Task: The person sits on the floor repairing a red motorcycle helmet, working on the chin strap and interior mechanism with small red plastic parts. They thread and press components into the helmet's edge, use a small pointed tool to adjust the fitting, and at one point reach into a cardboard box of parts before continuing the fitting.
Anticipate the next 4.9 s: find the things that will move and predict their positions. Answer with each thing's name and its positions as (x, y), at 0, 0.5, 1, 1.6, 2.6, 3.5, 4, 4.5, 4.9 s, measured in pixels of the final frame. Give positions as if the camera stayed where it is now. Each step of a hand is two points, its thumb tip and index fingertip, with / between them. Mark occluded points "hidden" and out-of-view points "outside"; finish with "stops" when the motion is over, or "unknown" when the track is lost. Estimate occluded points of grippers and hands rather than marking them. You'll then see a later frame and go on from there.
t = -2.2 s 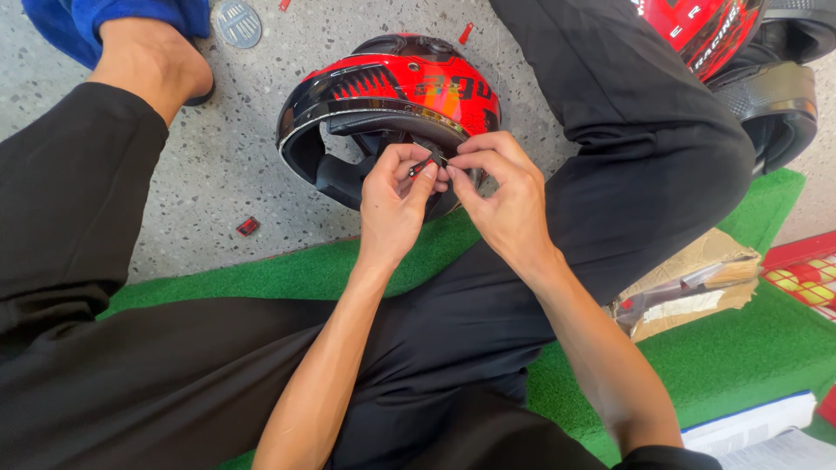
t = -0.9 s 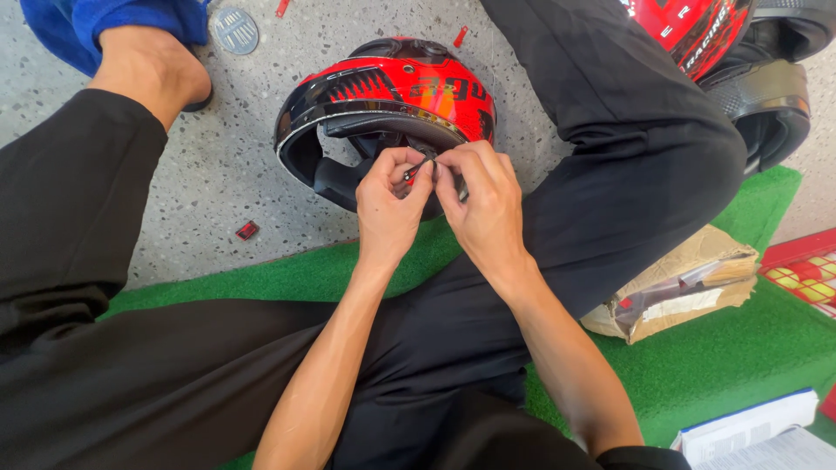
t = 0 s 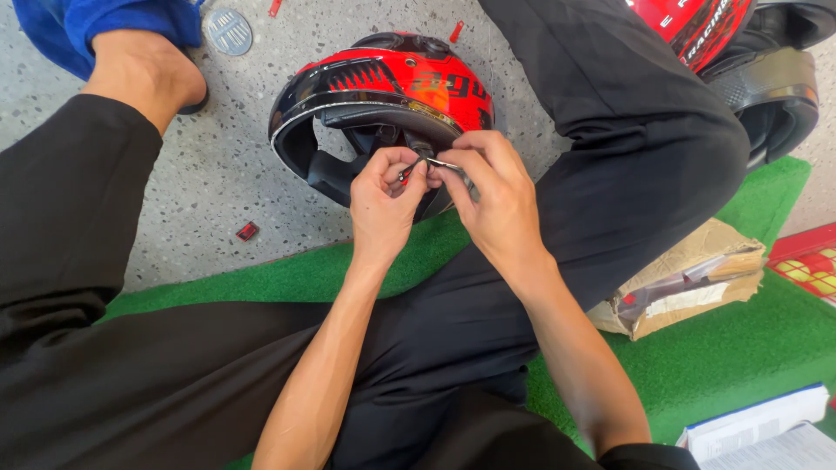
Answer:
left hand: (425, 164)/(421, 159) (423, 164)/(421, 160) (422, 166)/(420, 160) (419, 165)/(420, 159) (422, 167)/(423, 158) (456, 198)/(455, 187) unknown
right hand: (443, 174)/(448, 157) (461, 164)/(462, 157) (455, 166)/(458, 154) (448, 169)/(452, 160) (444, 172)/(450, 163) (481, 184)/(484, 166) unknown

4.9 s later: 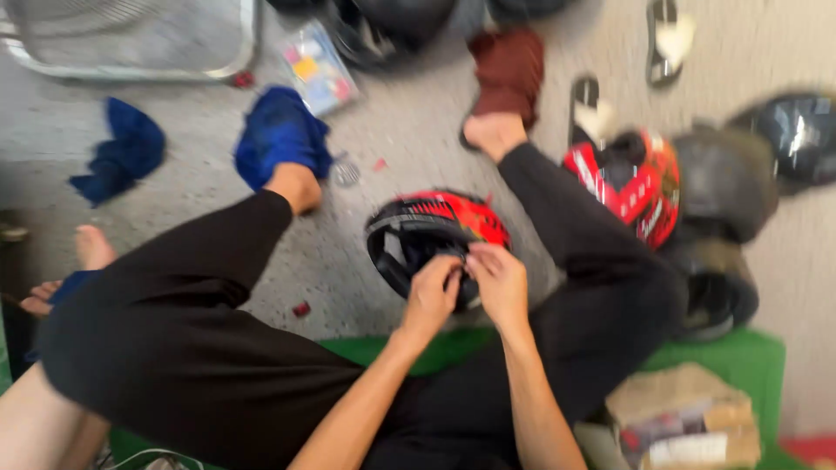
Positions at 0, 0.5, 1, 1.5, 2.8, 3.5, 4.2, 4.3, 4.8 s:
red and black motorcycle helmet: (436, 242) (436, 242) (436, 242) (436, 242) (436, 242) (429, 224) stops
left hand: (456, 271)/(459, 263) (449, 273)/(454, 258) (450, 272)/(455, 258) (451, 258)/(449, 247) (440, 253)/(443, 248) (451, 265)/(449, 258) (444, 255)/(445, 251) (445, 256)/(445, 250) (445, 260)/(445, 259)
right hand: (470, 261)/(471, 249) (456, 250)/(455, 237) (452, 248)/(453, 246) (478, 215)/(472, 216) (501, 243)/(492, 243) (480, 209)/(473, 214) (502, 245)/(497, 246) (501, 248)/(496, 251) (495, 215)/(487, 217)

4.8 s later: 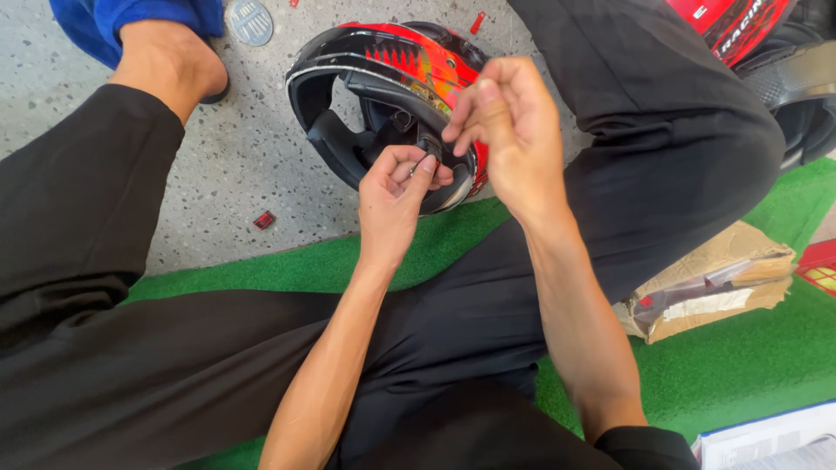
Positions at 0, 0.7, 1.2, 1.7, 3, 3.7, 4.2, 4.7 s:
red and black chin strap buckle: (422, 166) (421, 166) (418, 167) (418, 169) (421, 175) (429, 170) (432, 185) (423, 179)
thin metal needle: hidden (449, 151) (439, 155) (436, 155) (439, 160) (430, 152) (433, 162) (430, 155)
left hand: (429, 161)/(431, 158) (433, 166)/(432, 151) (431, 167)/(430, 148) (432, 168)/(427, 147) (434, 175)/(426, 148) (431, 173)/(417, 143) (421, 162)/(419, 153) (411, 156)/(413, 151)
right hand: (490, 78)/(478, 81) (456, 157)/(459, 115) (447, 161)/(458, 122) (449, 160)/(460, 124) (449, 161)/(459, 137) (443, 153)/(462, 154) (442, 159)/(464, 138) (440, 168)/(452, 130)

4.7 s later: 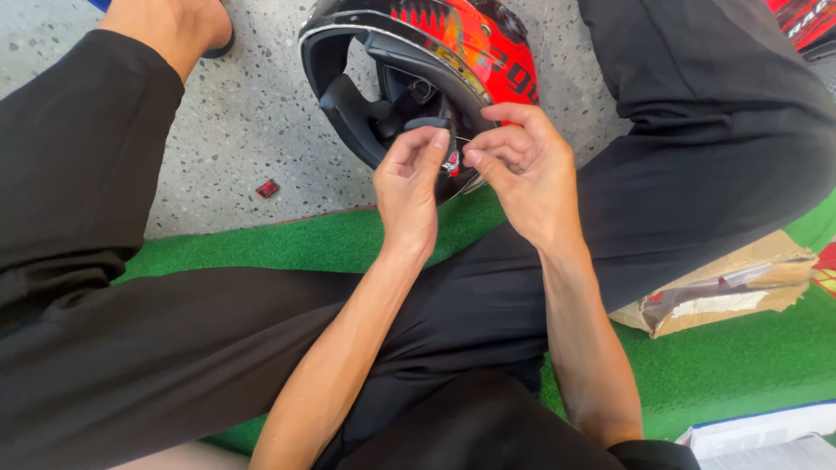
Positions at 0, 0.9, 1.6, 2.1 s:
red and black motorcycle helmet: (418, 82) (435, 69) (456, 61) (464, 61)
red and black chin strap buckle: (452, 163) (461, 153) (476, 143) (488, 132)
thin metal needle: (461, 138) hidden (456, 139) (446, 148)
left hand: (440, 138)/(443, 133) (439, 144)/(430, 137) (446, 151)/(440, 147) (437, 164)/(437, 159)
right hand: (472, 153)/(487, 112) (473, 140)/(471, 127) (478, 152)/(485, 130) (488, 140)/(493, 123)

